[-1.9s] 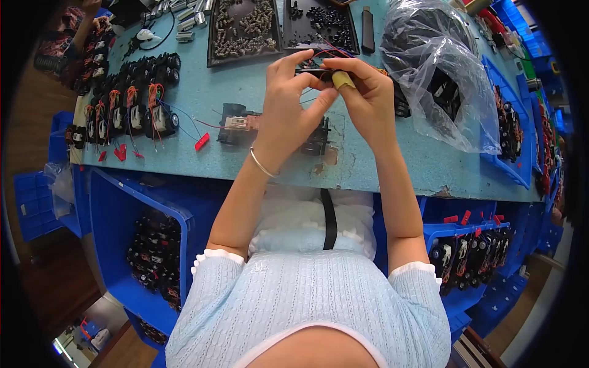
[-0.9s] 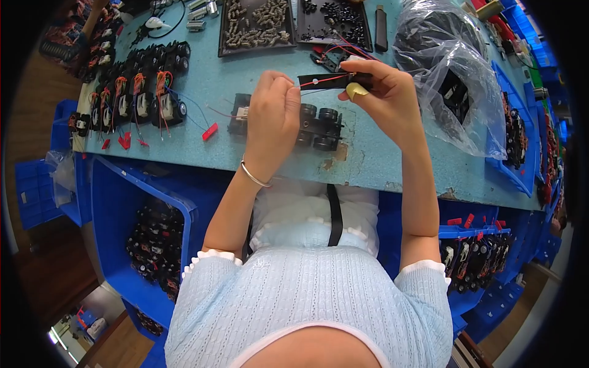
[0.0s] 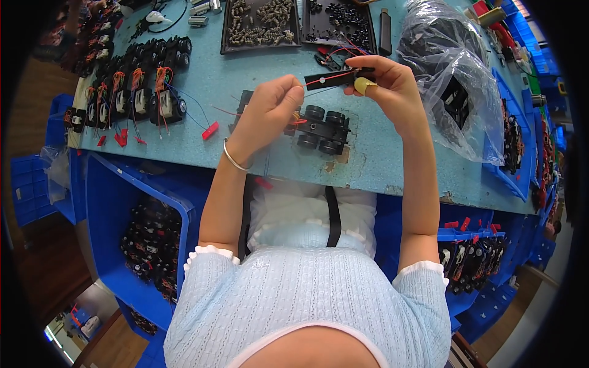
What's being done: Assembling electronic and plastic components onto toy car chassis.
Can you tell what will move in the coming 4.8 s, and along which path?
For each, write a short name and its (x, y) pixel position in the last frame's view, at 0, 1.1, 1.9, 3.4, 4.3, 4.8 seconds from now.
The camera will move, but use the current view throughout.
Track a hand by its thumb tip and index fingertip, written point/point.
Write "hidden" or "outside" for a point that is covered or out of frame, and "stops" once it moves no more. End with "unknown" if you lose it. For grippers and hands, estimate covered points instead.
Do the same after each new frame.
black plastic cover strip with thin wires: (339, 79) (320, 97) (309, 168) (315, 165) (329, 160) (333, 154)
left hand: (303, 89)/(297, 103) (299, 99)/(301, 91) (288, 147)/(290, 144) (294, 149)/(294, 143) (304, 145)/(306, 139) (308, 138)/(307, 134)
right hand: (357, 86)/(347, 61) (337, 108)/(330, 90) (450, 110)/(451, 104) (329, 117)/(330, 112) (332, 16)/(326, 13) (338, 112)/(334, 104)

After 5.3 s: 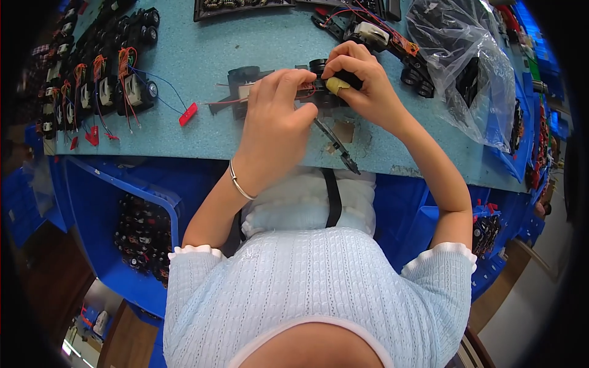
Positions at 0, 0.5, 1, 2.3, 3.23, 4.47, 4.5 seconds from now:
black toy truck chassis with wheels and wires: (293, 89) (296, 89) (306, 86) (295, 110) (290, 103) (164, 84) (164, 84)
black plastic cover strip with thin wires: (335, 143) (351, 117) (335, 83) (329, 106) (324, 99) hidden hidden
black toy truck chassis with wheels and wires: (393, 48) (393, 48) (393, 48) (393, 48) (393, 48) (318, 109) (316, 110)
small black plastic hitch piece: hidden hidden hidden (357, 109) (351, 95) hidden hidden
left hand: (303, 119)/(305, 114) (306, 107)/(305, 104) (298, 83)/(293, 83) (292, 129)/(306, 111) (279, 124)/(305, 91) (293, 93)/(274, 91) (290, 95)/(273, 92)
right hand: (335, 86)/(332, 77) (366, 95)/(350, 72) (367, 91)/(353, 74) (351, 104)/(369, 100) (373, 101)/(385, 109) (332, 124)/(324, 81) (327, 125)/(319, 85)

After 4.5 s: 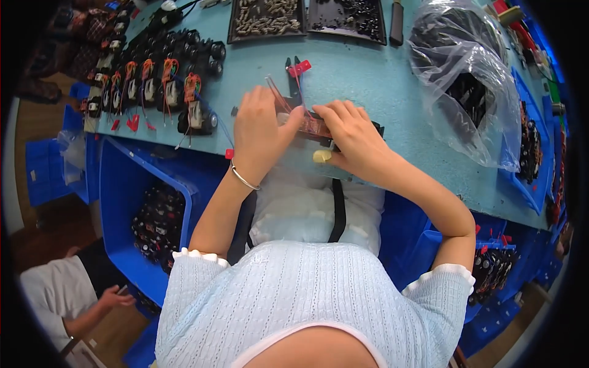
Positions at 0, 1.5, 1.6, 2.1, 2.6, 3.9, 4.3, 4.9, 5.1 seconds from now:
black plastic cover strip with thin wires: (294, 80) (313, 38) (315, 33) (314, 39) (310, 19) (315, 69) (340, 72) (345, 78) (344, 76)
left hand: (294, 111)/(280, 109) (292, 148)/(295, 141) (287, 145)/(294, 142) (303, 154)/(315, 147) (308, 85)/(299, 65) (308, 73)/(303, 65) (318, 75)/(316, 75) (339, 83)/(328, 89) (341, 81)/(328, 88)
right hand: (327, 141)/(317, 103) (317, 39)/(307, 45) (319, 38)/(308, 42) (315, 46)/(306, 43) (311, 36)/(298, 32) (339, 61)/(340, 47) (351, 74)/(336, 58) (352, 79)/(342, 67) (353, 80)/(344, 69)

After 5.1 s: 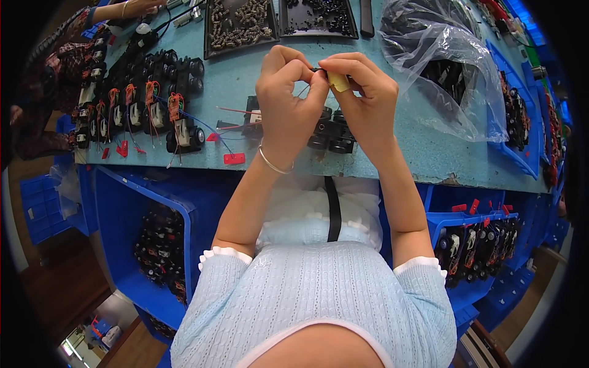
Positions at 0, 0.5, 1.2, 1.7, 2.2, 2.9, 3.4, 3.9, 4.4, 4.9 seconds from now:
black toy truck chassis with wheels and wires: (300, 124) (300, 124) (300, 124) (300, 124) (300, 124) (296, 127) (308, 122) (305, 108) (304, 103) (300, 106)
black plastic cover strip with thin wires: (322, 71) (339, 70) (348, 75) (350, 81) (345, 93) (339, 99) (325, 149) (324, 153) (323, 147) (319, 155)
left hand: (321, 77)/(309, 85) (342, 90)/(333, 87) (336, 85)/(326, 89) (335, 84)/(324, 92) (308, 97)/(306, 111) (317, 102)/(313, 92) (318, 107)/(320, 104) (301, 132)/(304, 127) (301, 128)/(300, 125) (295, 130)/(293, 129)
right hand: (331, 74)/(321, 65) (356, 76)/(337, 52) (351, 87)/(343, 58) (353, 87)/(344, 64) (369, 100)/(354, 73) (350, 111)/(351, 95) (432, 86)/(430, 74) (444, 80)/(442, 76) (445, 77)/(446, 70) (390, 123)/(385, 115)

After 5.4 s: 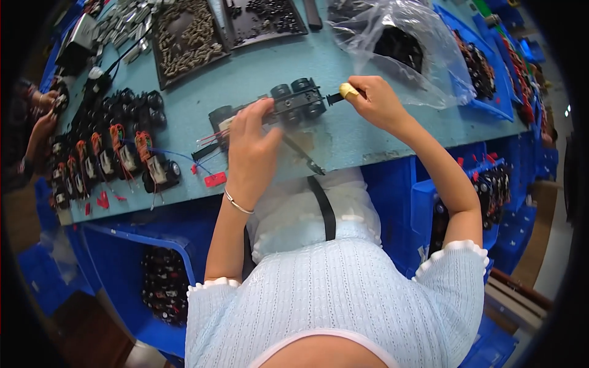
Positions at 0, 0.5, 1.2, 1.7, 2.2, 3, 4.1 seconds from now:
black plastic cover strip with thin wires: (303, 155) (303, 153) (302, 154) (303, 150) (302, 149) (305, 150) (313, 146)
small black plastic hitch piece: (335, 98) (295, 97) (316, 107) (315, 99) (308, 91) hidden hidden
right hand: (347, 91)/(357, 95) (291, 90)/(309, 90) (295, 94)/(298, 89) (266, 2)/outside (265, 44)/(258, 39) (299, 99)/(288, 95) (309, 100)/(291, 95)

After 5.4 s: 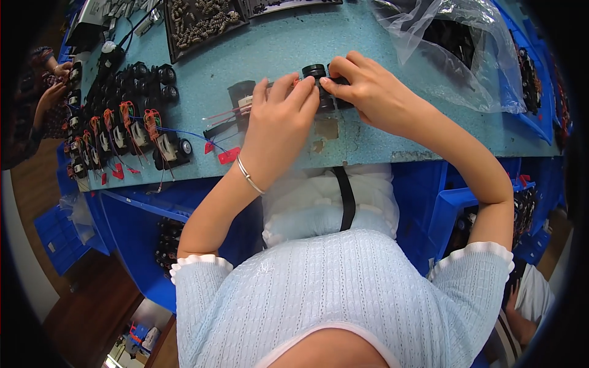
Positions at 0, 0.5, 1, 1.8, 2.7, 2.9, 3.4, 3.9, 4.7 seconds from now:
black toy truck chassis with wheels and wires: (162, 122) (162, 122) (162, 122) (162, 122) (171, 119) (131, 122) (95, 134) (82, 143) hidden
black toy truck chassis with wheels and wires: (293, 96) (300, 115) (305, 112) (74, 135) (84, 124) (82, 132) (85, 130) (68, 153) hidden
black plastic cover strip with thin wires: (326, 92) (334, 108) (338, 109) hidden hidden hidden hidden hidden hidden
flat black tapered plastic tool: (218, 130) (218, 130) (218, 130) (218, 130) (218, 130) (218, 130) (218, 130) (231, 126) (327, 81)
left hand: (307, 109)/(310, 93) (304, 137)/(308, 122) (300, 133)/(314, 111) (82, 129)/(66, 128) (92, 124)/(83, 131) (90, 129)/(82, 137) (89, 123)/(85, 127) (103, 190)/(91, 183) (218, 212)/(212, 206)
right hand: (357, 95)/(324, 82) (352, 106)/(355, 85) (374, 77)/(369, 75) (377, 71)/(372, 70) (184, 127)/(193, 88) (142, 126)/(149, 74) (96, 139)/(94, 121) (252, 121)/(239, 111) (345, 86)/(338, 76)

